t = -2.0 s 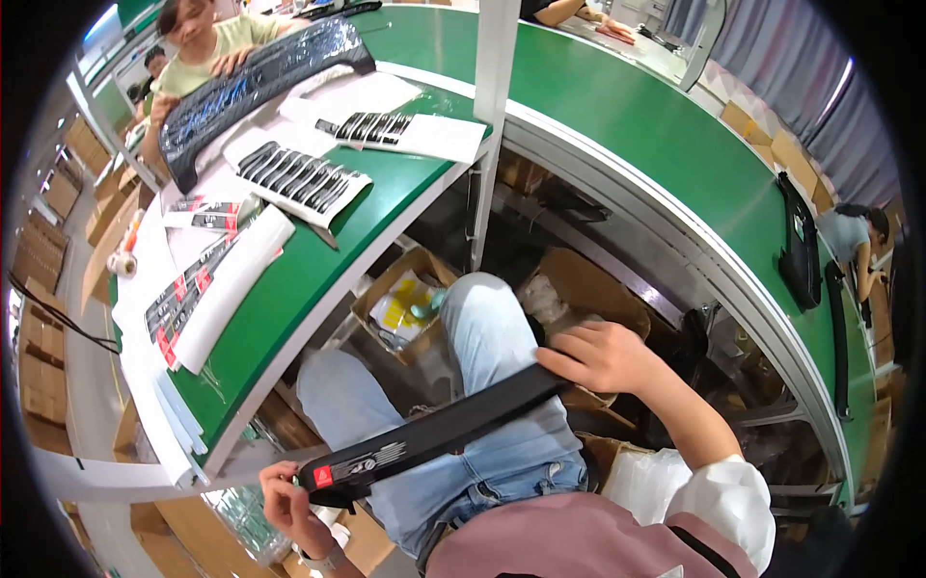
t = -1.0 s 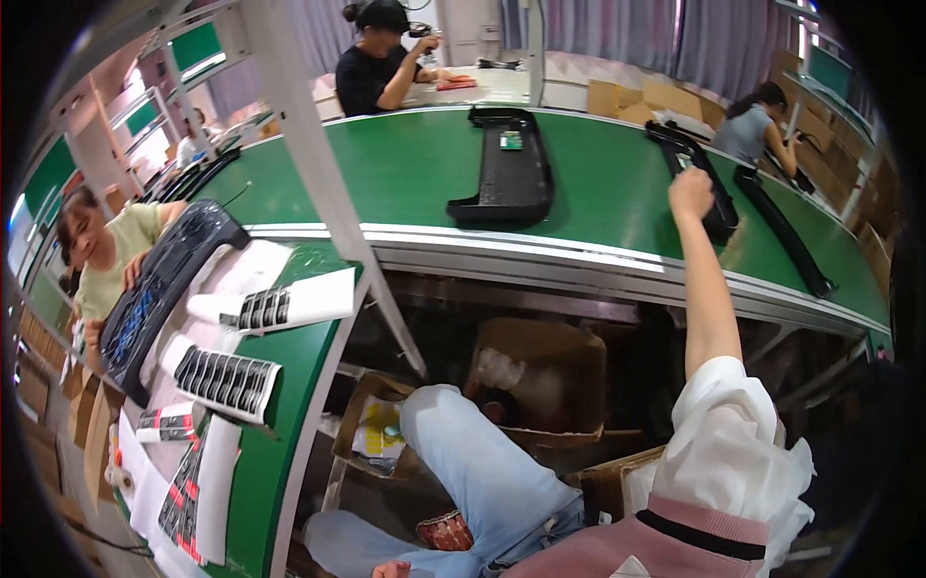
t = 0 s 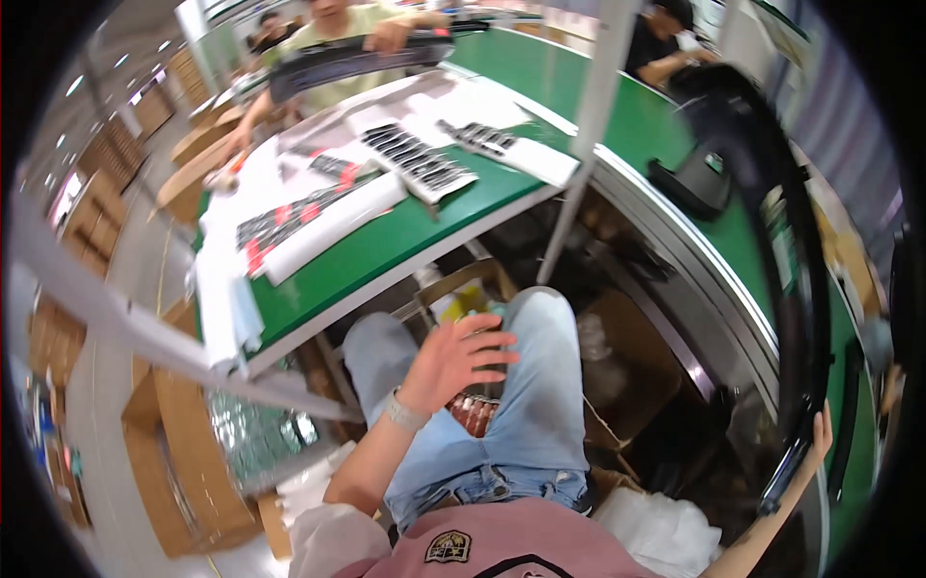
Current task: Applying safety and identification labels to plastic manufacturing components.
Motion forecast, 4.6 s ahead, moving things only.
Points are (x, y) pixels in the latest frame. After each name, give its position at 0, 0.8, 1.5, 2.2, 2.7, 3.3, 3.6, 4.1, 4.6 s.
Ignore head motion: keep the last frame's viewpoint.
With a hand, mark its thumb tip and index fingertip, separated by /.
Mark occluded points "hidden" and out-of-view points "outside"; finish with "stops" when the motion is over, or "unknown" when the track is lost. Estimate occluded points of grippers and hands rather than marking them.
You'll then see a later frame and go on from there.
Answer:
black plastic panel with circuit board: (781, 246) (463, 401) stops
curled white backing sheet: (336, 227) (337, 222) (342, 236) (338, 237) (329, 236) (319, 240) (297, 245) (304, 232) (304, 232)
red and black warning label: hidden hidden hidden hidden hidden hidden (206, 242) (258, 274) (325, 312)
left hand: (443, 320)/(491, 321) (327, 219)/(311, 213) (334, 228)/(328, 215) (323, 222)/(320, 223) (313, 221)/(312, 225) (295, 220)/(293, 229) (177, 246)/(179, 252) (312, 268)/(313, 270) (356, 313)/(360, 305)
right hand: (817, 414)/(817, 396) (426, 256)/(413, 241) (344, 213)/(345, 209) (343, 223)/(335, 217) (343, 224)/(323, 212) (337, 230)/(318, 217) (334, 240)/(321, 229) (313, 241)/(320, 243) (347, 276)/(363, 280)

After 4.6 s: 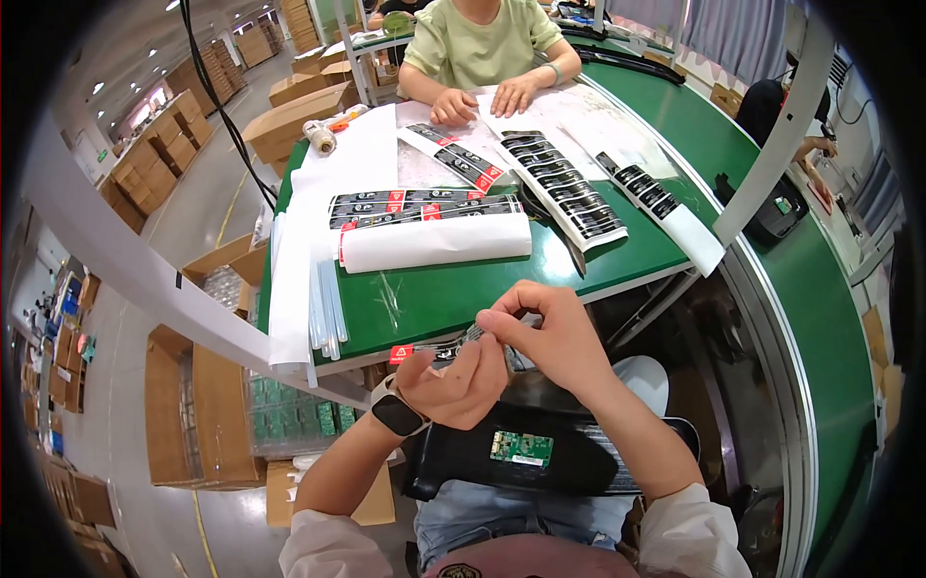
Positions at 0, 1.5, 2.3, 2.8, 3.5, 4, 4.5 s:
black plastic panel with circuit board: (538, 452) (531, 475) (517, 476) (510, 474) (518, 473) (561, 458) (701, 389)
red and black warning label: (441, 350) (494, 484) (488, 489) (485, 489) (485, 490) (484, 467) hidden
left hand: (479, 363)/(485, 353) (448, 484)/(437, 482) (442, 484)/(428, 491) (444, 486)/(407, 489) (443, 486)/(405, 489) (427, 457)/(397, 465) (377, 390)/(384, 397)
right hand: (481, 318)/(495, 325) (550, 487)/(561, 483) (541, 485)/(557, 489) (540, 485)/(557, 488) (555, 482)/(589, 480) (641, 461)/(628, 436) (772, 486)/(783, 471)

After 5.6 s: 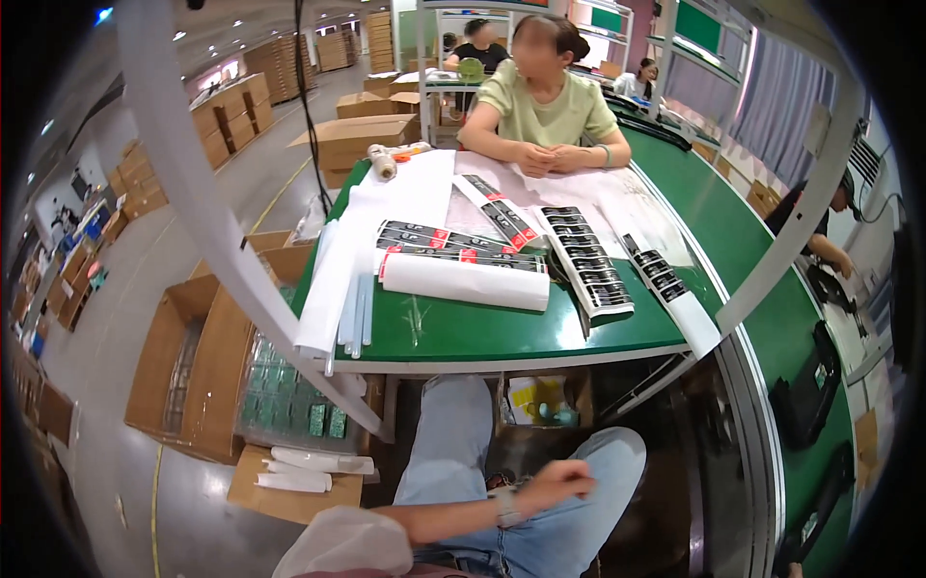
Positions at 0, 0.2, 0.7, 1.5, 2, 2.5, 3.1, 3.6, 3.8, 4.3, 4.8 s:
black plastic panel with circuit board: (798, 519) (795, 514) (668, 511) (510, 505) (502, 503) stops
curled white backing sheet: (466, 282) (466, 282) (466, 282) (467, 284) (509, 332) hidden hidden hidden hidden hidden hidden
sheet of red and black warning labels: (463, 256) (463, 256) (463, 256) (463, 256) (463, 256) (461, 266) (479, 265) (482, 280) (486, 307) (501, 302) (497, 307)
left hand: (595, 486)/(592, 490) (715, 509)/(714, 492) (573, 494)/(632, 459) (441, 453)/(442, 436) (464, 358)/(479, 318) (365, 277)/(340, 246) (455, 293)/(423, 251) (443, 255)/(454, 255) (472, 267)/(512, 287) (490, 297)/(504, 288) (492, 297)/(504, 291)

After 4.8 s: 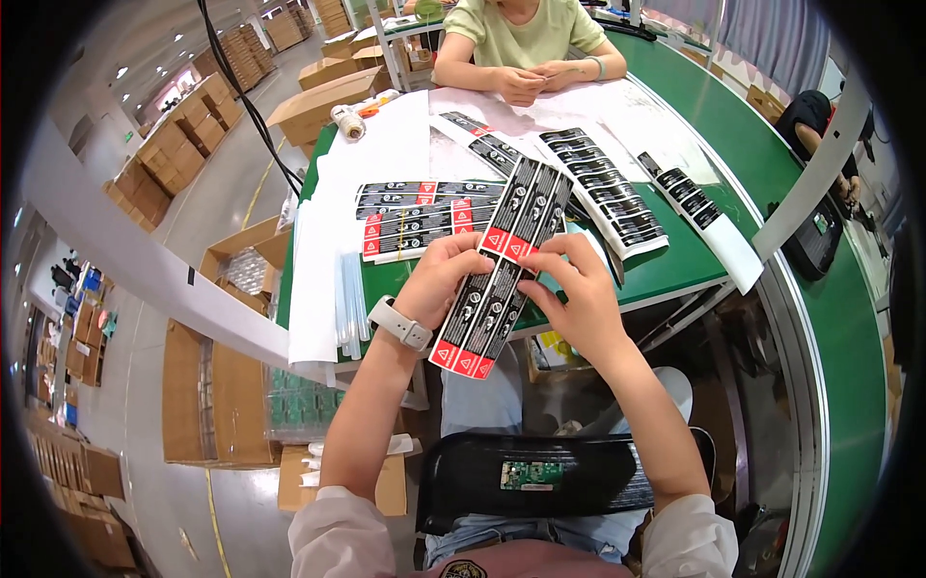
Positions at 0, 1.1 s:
black plastic panel with circuit board: (544, 477) (565, 477)
sheet of red and black warning labels: (501, 266) (444, 200)
left hand: (492, 258)/(506, 248) (506, 431)/(505, 407)
right hand: (524, 288)/(535, 272) (620, 445)/(615, 408)

